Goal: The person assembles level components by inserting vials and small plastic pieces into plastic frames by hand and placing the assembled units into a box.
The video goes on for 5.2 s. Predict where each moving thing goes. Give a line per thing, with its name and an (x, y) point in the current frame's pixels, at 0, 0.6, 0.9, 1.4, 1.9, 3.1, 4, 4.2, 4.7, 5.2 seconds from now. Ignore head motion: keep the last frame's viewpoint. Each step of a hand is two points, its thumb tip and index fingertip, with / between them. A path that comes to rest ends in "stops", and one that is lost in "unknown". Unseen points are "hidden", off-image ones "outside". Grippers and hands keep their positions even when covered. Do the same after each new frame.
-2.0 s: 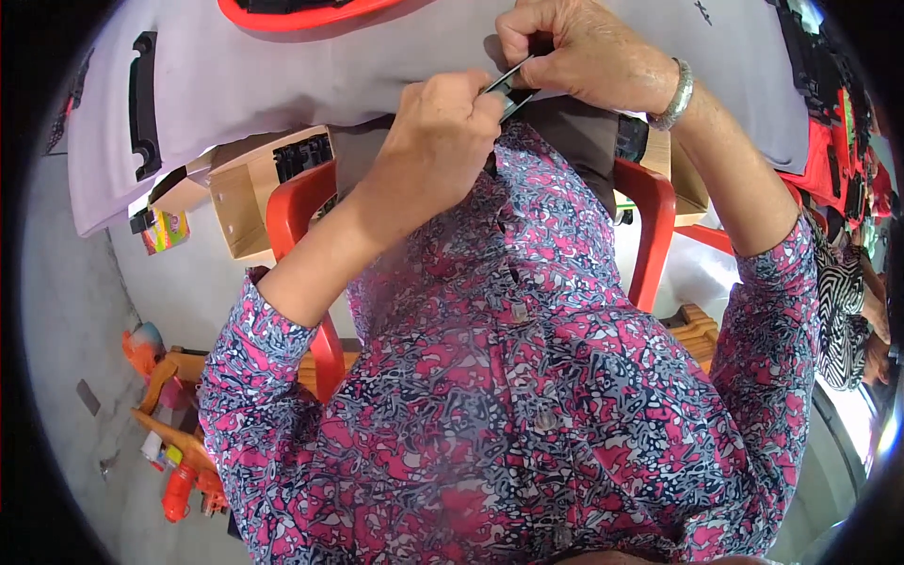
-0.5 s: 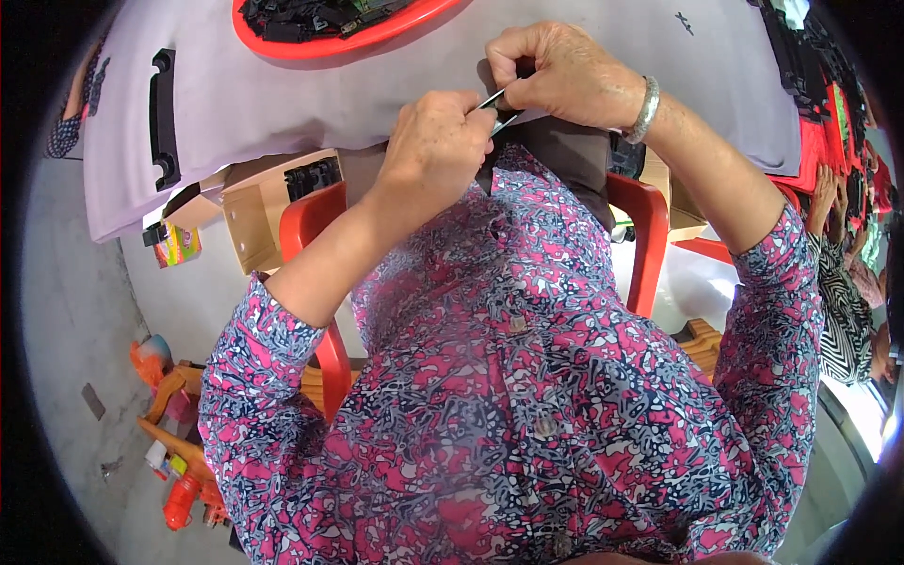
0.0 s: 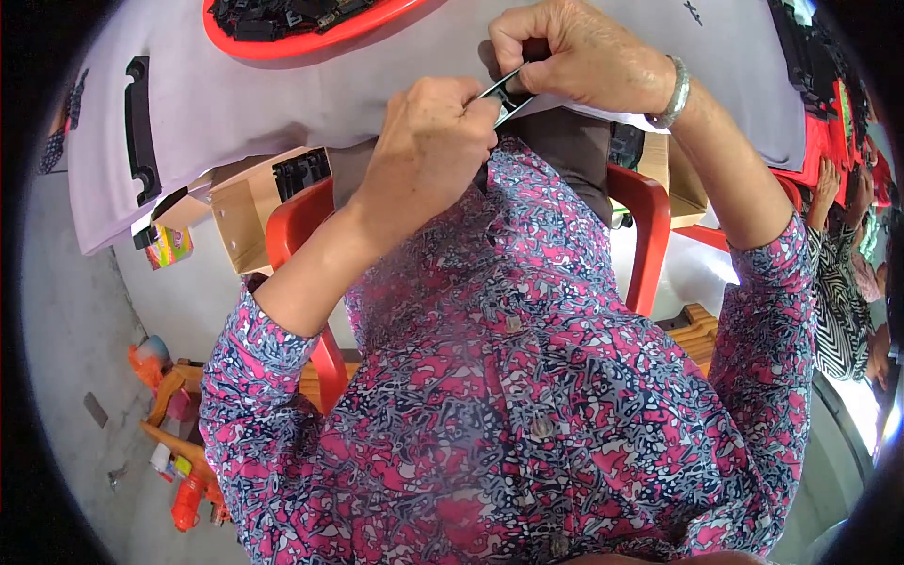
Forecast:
black plastic level frame with inserts: (496, 106) (489, 108) (486, 114) (473, 115) (471, 118) (472, 118) (471, 113) (468, 114) (473, 115) (476, 113)
left hand: (489, 136)/(486, 129) (494, 101)/(483, 126) (464, 122)/(460, 125) (439, 127)/(443, 117) (439, 138)/(445, 127) (436, 135)/(436, 132) (431, 122)/(445, 129) (427, 125)/(442, 129) (434, 121)/(448, 128) (437, 126)/(454, 114)
right hand: (522, 76)/(536, 75) (510, 83)/(534, 78) (515, 88)/(536, 80) (515, 85)/(541, 73) (510, 86)/(543, 74) (507, 84)/(536, 72) (501, 81)/(530, 76) (508, 86)/(532, 82) (503, 76)/(529, 74) (515, 84)/(541, 76)

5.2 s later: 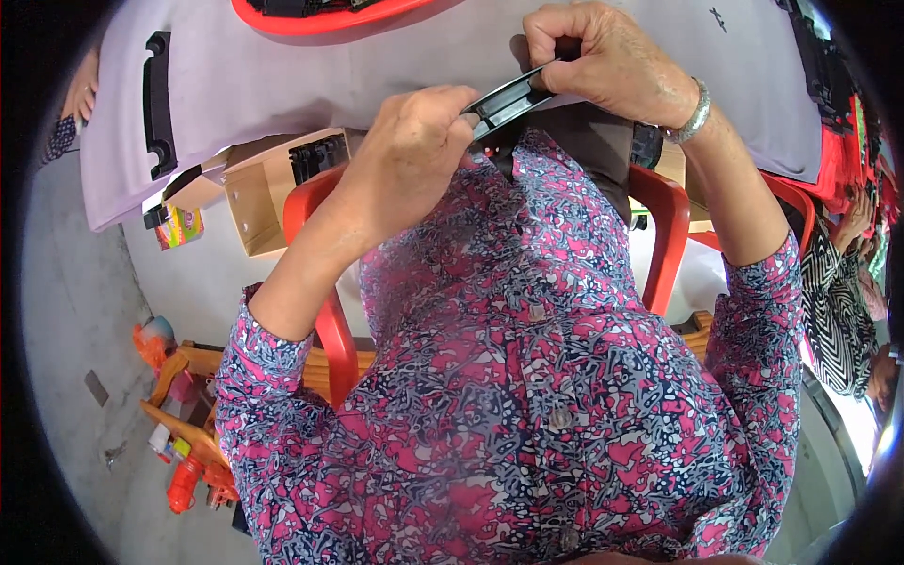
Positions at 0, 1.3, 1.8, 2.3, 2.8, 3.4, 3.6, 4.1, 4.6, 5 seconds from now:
black plastic level frame with inserts: (503, 105) (511, 109) (517, 104) (521, 99) (523, 92) (519, 92) (519, 94) (515, 98) (508, 92) (507, 92)
left hand: (464, 115)/(479, 105) (468, 135)/(470, 132) (499, 125)/(505, 109) (509, 107)/(510, 96) (517, 86)/(497, 106) (519, 87)/(503, 122) (515, 87)/(500, 124) (517, 88)/(500, 123) (503, 83)/(495, 112) (504, 85)/(491, 115)
right hand: (544, 79)/(570, 73) (541, 76)/(567, 66) (546, 79)/(569, 73) (552, 79)/(572, 73) (550, 76)/(569, 72) (541, 74)/(558, 74) (540, 76)/(559, 73) (537, 78)/(557, 77) (525, 79)/(549, 73) (523, 78)/(550, 71)

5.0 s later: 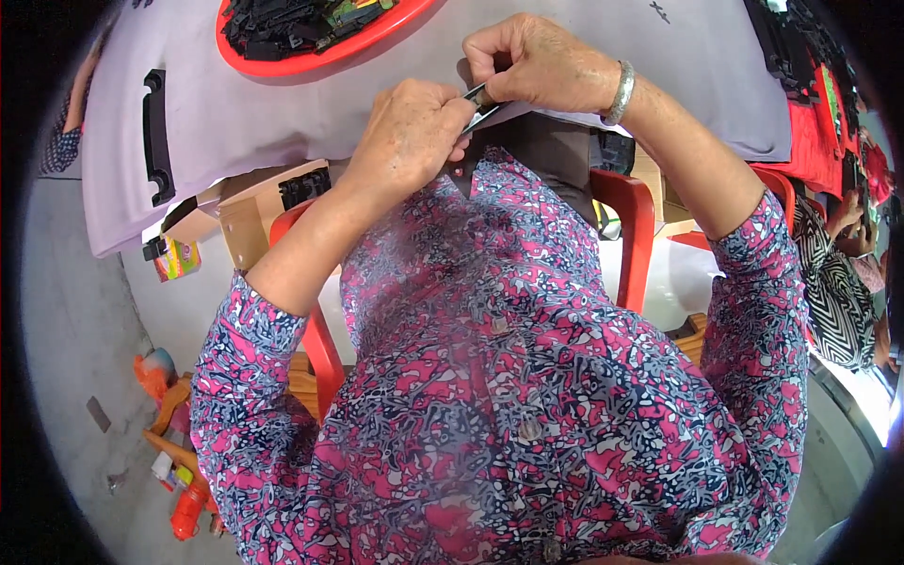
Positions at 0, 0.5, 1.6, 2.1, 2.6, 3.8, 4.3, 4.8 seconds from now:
black plastic level frame with inserts: (470, 110) (468, 114) (467, 124) (471, 115) (475, 117) (491, 115) stops
left hand: (466, 103)/(458, 135) (465, 106)/(459, 134) (467, 115)/(465, 147) (467, 114)/(462, 142) (471, 115)/(465, 147) (481, 114)/(466, 140) stops
right hand: (485, 95)/(509, 85) (485, 97)/(509, 84) (487, 102)/(504, 93) (488, 102)/(508, 86) (497, 95)/(507, 90) (508, 105)/(515, 94) (507, 102)/(518, 96) (502, 94)/(513, 94)

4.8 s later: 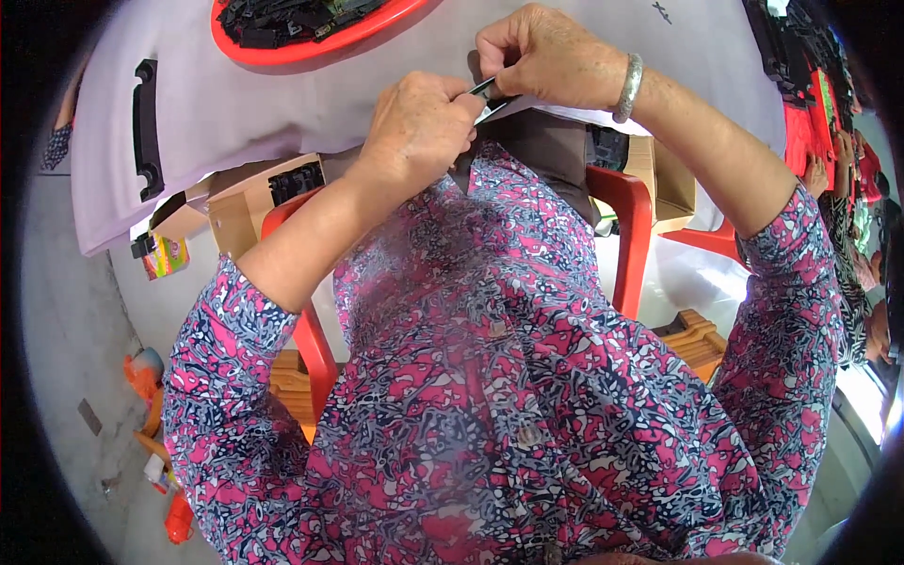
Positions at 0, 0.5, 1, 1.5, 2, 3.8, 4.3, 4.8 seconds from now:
black plastic level frame with inserts: (479, 103) (471, 108) (464, 110) (461, 113) (451, 115) (466, 114) (459, 103) (452, 117)
left hand: (472, 103)/(467, 126) (467, 100)/(461, 131) (461, 108)/(465, 136) (453, 117)/(449, 134) (418, 126)/(426, 119) (440, 131)/(447, 132) (420, 122)/(429, 107) (427, 156)/(416, 91)
right hand: (497, 85)/(508, 85) (488, 86)/(498, 87) (486, 93)/(500, 83) (487, 92)/(501, 82) (494, 87)/(504, 85) (504, 90)/(509, 92) (511, 72)/(511, 72) (504, 75)/(496, 78)

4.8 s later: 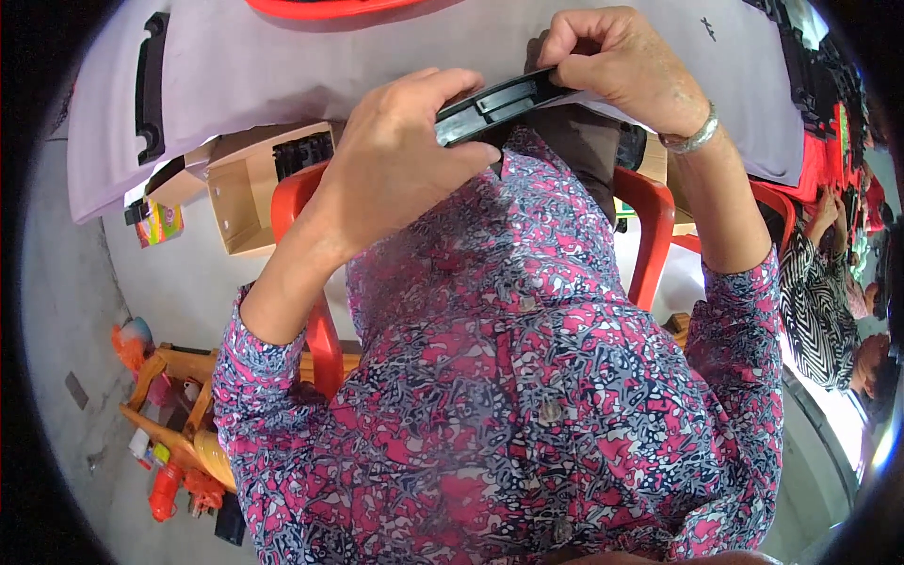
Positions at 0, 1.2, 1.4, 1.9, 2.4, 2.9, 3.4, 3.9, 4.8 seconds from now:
black plastic level frame with inserts: (501, 105) (309, 81) (175, 48) (157, 80) (137, 77) stops
left hand: (476, 140)/(471, 74) (303, 139)/(284, 102) (182, 99)/(151, 99) (161, 110)/(134, 116) (143, 81)/(112, 65) outside/(472, 12) outside/(439, 56) (524, 18)/(519, 69) outside
right hand: (558, 73)/(551, 75) outside/(597, 4) (594, 11)/(595, 20) outside outside (746, 47)/(741, 65) (660, 67)/(681, 60) (658, 64)/(671, 69) (473, 175)/(485, 82)

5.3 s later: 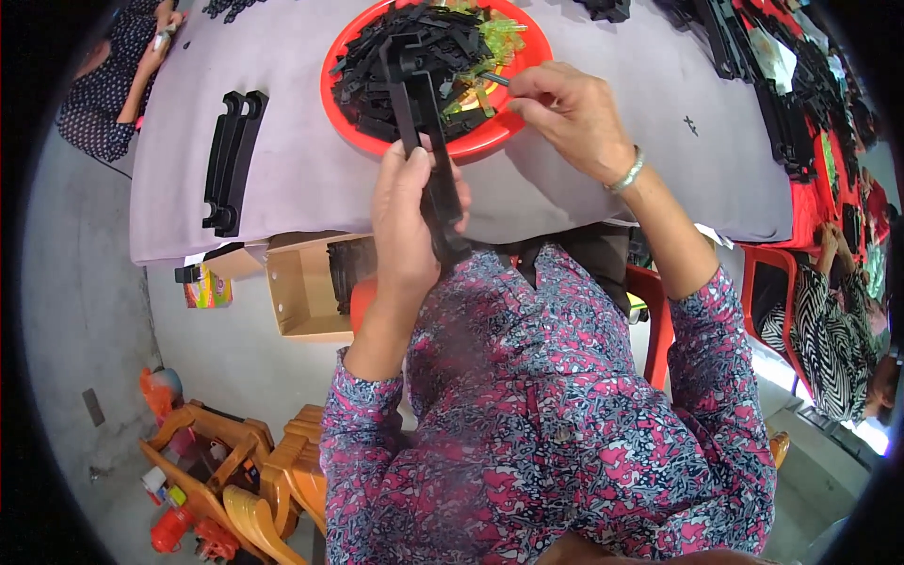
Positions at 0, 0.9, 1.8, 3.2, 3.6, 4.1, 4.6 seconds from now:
black plastic level frame: (428, 145) (435, 152) (446, 157) (454, 172) (457, 173) (470, 172) (476, 179)
small yellow-green level vial: hidden (478, 126) (462, 166) (465, 186) (470, 186) (472, 168) (473, 167)
left hand: (409, 149)/(436, 145) (423, 155)/(444, 139) (435, 165)/(460, 143) (439, 156)/(467, 146) (441, 166)/(471, 152) (457, 172)/(476, 158) (466, 177)/(484, 166)
right hand: (518, 101)/(519, 92) (494, 134)/(491, 123) (464, 178)/(469, 163) (484, 199)/(469, 174) (485, 201)/(474, 179) (491, 191)/(489, 184) (497, 188)/(501, 176)

